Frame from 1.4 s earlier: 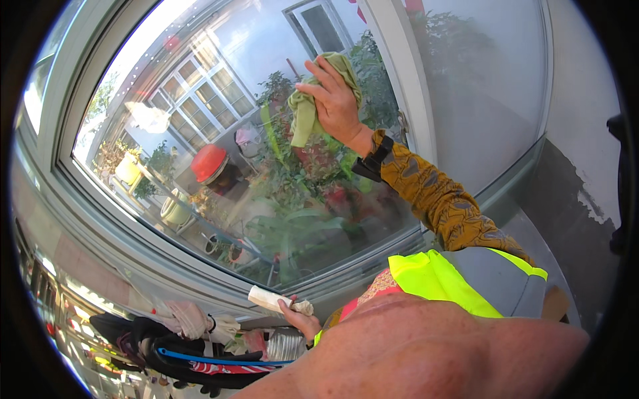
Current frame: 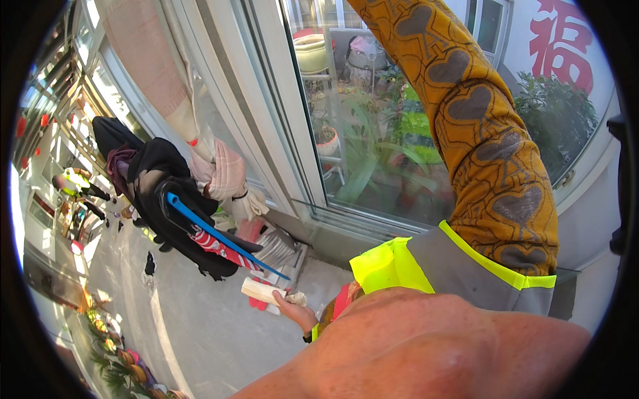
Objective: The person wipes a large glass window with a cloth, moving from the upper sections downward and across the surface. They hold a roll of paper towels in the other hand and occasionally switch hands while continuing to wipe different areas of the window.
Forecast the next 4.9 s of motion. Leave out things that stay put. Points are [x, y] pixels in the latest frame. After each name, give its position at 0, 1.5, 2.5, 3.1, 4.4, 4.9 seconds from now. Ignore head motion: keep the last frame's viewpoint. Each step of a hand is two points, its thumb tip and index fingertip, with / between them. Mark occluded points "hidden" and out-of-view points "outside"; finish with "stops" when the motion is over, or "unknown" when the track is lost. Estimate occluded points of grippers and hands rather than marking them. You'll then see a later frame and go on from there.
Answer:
green cloth: hidden hidden [282, 16] outside outside outside
white paper towel roll: [268, 292] [258, 287] [265, 291] [276, 259] stops
left hand: [272, 292]/[275, 285] [264, 287]/[266, 283] [271, 291]/[271, 288] [282, 260]/[283, 257] [283, 254]/[289, 252] [285, 252]/[291, 250]
right hand: outside outside [290, 40]/[270, 31] outside outside outside

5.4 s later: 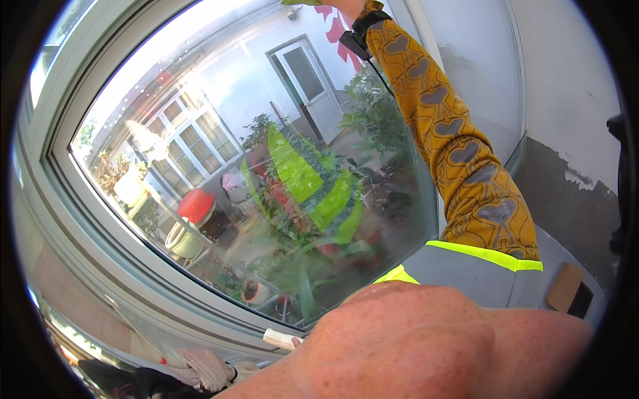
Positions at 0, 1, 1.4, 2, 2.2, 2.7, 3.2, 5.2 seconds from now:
green cloth: [300, 2] hidden hidden hidden [446, 216] [437, 228] [383, 267] hidden
white paper towel roll: [281, 339] [289, 338] [295, 334] [293, 341] [292, 350] [298, 377] [300, 387] outside
left hand: [290, 339]/[298, 337] [295, 339]/[302, 340] [302, 335]/[294, 337] [301, 342]/[302, 342] [300, 351]/[305, 351] [306, 376]/[311, 375] [309, 384]/[313, 383] [358, 398]/[361, 394]

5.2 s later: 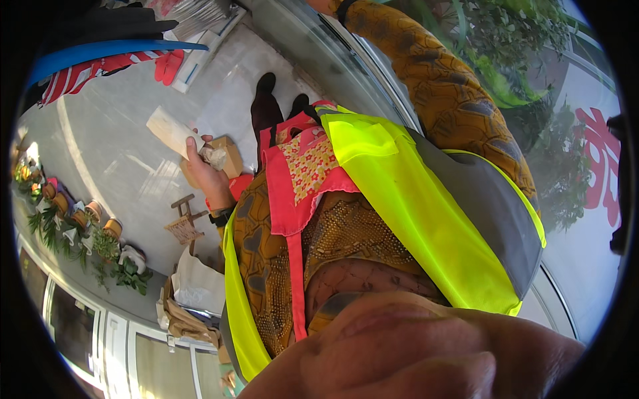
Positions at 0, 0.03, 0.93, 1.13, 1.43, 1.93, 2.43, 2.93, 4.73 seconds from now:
green cloth: hidden hidden [394, 90] [420, 137] [382, 55] [359, 6] [398, 86] [319, 39] hidden
white paper towel roll: [178, 135] [178, 136] [188, 125] [189, 118] [192, 99] [185, 121] [184, 109] [273, 58] [211, 52]
left hand: [185, 141]/[192, 130] [187, 141]/[194, 130] [197, 133]/[206, 123] [198, 124]/[206, 116] [201, 106]/[208, 98] [194, 125]/[200, 115] [196, 114]/[201, 104] [269, 82]/[281, 65] [210, 70]/[236, 56]
right hand: outside outside [387, 99]/[384, 94] [414, 131]/[414, 129] [386, 76]/[382, 72] [368, 25]/[362, 19] [400, 81]/[394, 63] [334, 31]/[320, 21] unknown

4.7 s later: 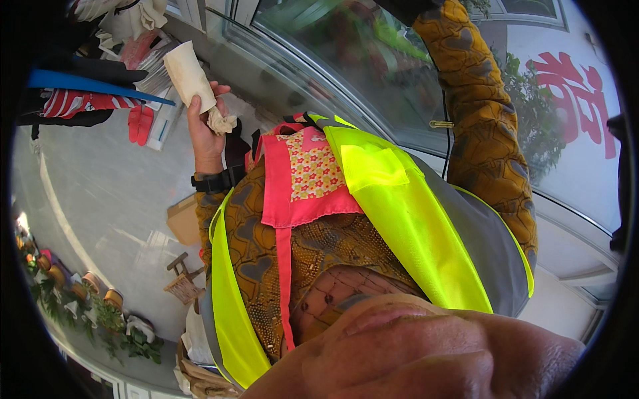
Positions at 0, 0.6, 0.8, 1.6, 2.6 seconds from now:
green cloth: hidden [403, 86] [405, 86] [413, 87] [439, 125]
white paper towel roll: [192, 82] [194, 94] [191, 91] [182, 102] [183, 87]
left hand: [193, 97]/[214, 84] [196, 108]/[214, 98] [192, 105]/[209, 95] [182, 113]/[198, 105] [180, 97]/[197, 93]
right hand: outside [400, 102]/[387, 89] outside [418, 102]/[403, 89] [452, 145]/[447, 124]

